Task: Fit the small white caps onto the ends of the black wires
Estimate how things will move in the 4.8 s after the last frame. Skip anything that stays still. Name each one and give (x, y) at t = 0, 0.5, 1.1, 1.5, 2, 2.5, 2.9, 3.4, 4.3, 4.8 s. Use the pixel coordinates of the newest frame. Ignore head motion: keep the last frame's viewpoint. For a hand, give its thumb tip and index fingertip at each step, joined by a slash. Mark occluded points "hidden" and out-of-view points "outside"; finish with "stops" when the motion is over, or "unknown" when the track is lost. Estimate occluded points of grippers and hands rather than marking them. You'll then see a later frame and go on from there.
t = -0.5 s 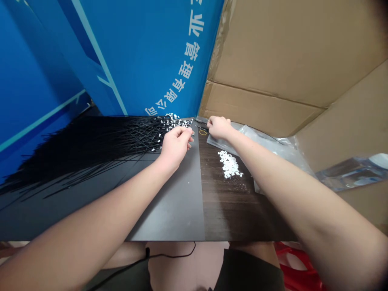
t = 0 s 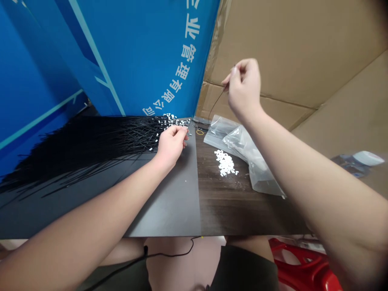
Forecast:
thin black wire: (215, 103) (220, 141) (228, 212) (226, 209) (224, 210) (223, 211) (225, 195) (231, 196) (225, 189) (216, 209)
left hand: (186, 131)/(187, 134) (187, 116)/(191, 128) (214, 144)/(209, 148) (216, 146)/(210, 150) (220, 147)/(210, 151) (220, 149)/(212, 153) (236, 194)/(234, 196) (225, 167)/(221, 168) (226, 156)/(220, 157) (222, 136)/(209, 132)

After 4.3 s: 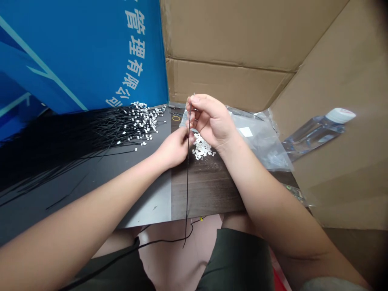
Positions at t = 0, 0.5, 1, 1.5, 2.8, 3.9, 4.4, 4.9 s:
thin black wire: (187, 174) (183, 195) stops
left hand: (196, 139)/(191, 142) (179, 117)/(169, 116) (178, 118)/(175, 115) (178, 119)/(172, 117) (181, 119)/(178, 121) (177, 117)/(173, 114) stops
right hand: (186, 94)/(190, 104) (178, 112)/(182, 117) (177, 114)/(180, 119) (176, 117)/(179, 121) (180, 120)/(180, 122) (180, 115)/(181, 119) (178, 118)/(180, 121) (179, 119)/(181, 122)

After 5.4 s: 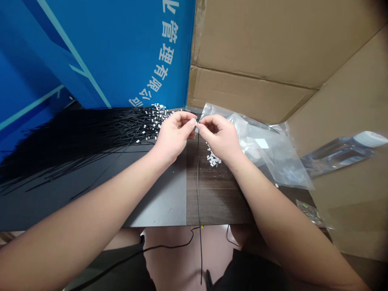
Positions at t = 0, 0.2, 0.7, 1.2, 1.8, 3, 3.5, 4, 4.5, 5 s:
thin black wire: (199, 202) (199, 203) (198, 200) (195, 200) (196, 197) (195, 203) (192, 201) (218, 185) stops
small white cap: (196, 124) (196, 125) (196, 124) (197, 123) (196, 123) (197, 125) (186, 125) (187, 129) stops
left hand: (200, 121)/(195, 121) (198, 123)/(196, 121) (200, 124)/(193, 121) (202, 124)/(195, 119) (198, 125)/(195, 122) (201, 127)/(195, 130) (187, 123)/(184, 126) (187, 130)/(185, 132) stops
right hand: (199, 127)/(200, 130) (199, 127)/(199, 130) (199, 126)/(200, 129) (199, 123)/(202, 125) (200, 121)/(203, 124) (198, 125)/(202, 127) (194, 126)/(198, 129) (184, 135)/(185, 139) (185, 136)/(187, 140) (186, 137)/(188, 141)

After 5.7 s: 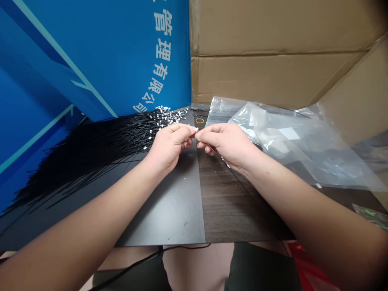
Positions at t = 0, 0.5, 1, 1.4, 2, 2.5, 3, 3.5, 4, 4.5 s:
thin black wire: (242, 192) (244, 192) (236, 192) (236, 194) (236, 194) (228, 198) (194, 212) stops
left hand: (197, 132)/(196, 133) (196, 133)/(195, 134) (194, 134)/(195, 135) (194, 133)/(195, 134) (193, 132)/(195, 133) (196, 133)/(196, 136) (200, 133)/(199, 138) (198, 135)/(197, 141) (198, 135)/(198, 139) (195, 137)/(195, 140)
right hand: (196, 140)/(198, 143) (198, 139)/(201, 142) (196, 137)/(197, 141) (196, 137)/(197, 141) (195, 136)/(196, 140) (201, 131)/(195, 134) (203, 128)/(199, 132) (201, 129)/(200, 134) stops

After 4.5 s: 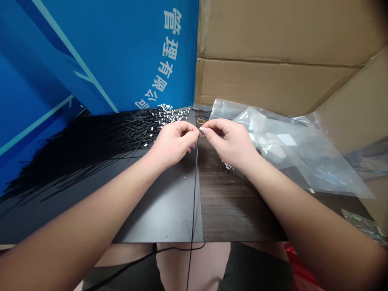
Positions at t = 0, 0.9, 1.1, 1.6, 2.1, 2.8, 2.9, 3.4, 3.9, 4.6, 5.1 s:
thin black wire: (194, 209) (180, 210) (182, 213) (181, 212) (181, 212) (185, 213) (188, 213) (188, 214) (181, 210) (176, 209) (177, 207)

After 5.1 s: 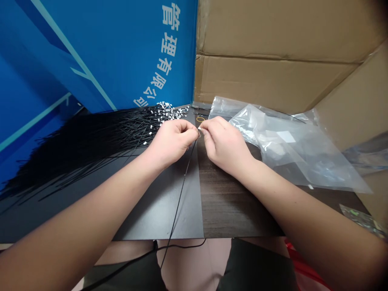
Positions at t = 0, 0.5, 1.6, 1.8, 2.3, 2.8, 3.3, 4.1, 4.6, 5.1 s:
thin black wire: (178, 204) (179, 202) (176, 195) (174, 194) (174, 193) (174, 193) (179, 191) (114, 168) stops
small white cap: (199, 129) (199, 128) (201, 126) (201, 127) (201, 126) (200, 127) (205, 124) (160, 150) stops
thin black wire: hidden hidden hidden hidden hidden hidden hidden hidden (201, 117) (207, 87)
left hand: (195, 137)/(196, 142) (195, 137)/(195, 142) (200, 133)/(198, 141) (201, 134)/(199, 140) (199, 136)/(199, 140) (201, 134)/(197, 140) (204, 132)/(201, 141) (216, 143)/(205, 151) (222, 150)/(211, 160) (213, 147)/(215, 145)
right hand: (207, 132)/(199, 133) (209, 132)/(199, 133) (209, 130)/(200, 132) (208, 131)/(200, 133) (208, 130)/(200, 132) (208, 131)/(199, 133) (209, 127)/(204, 128) (214, 105)/(212, 107) (202, 114)/(203, 112) (215, 43)/(205, 53)

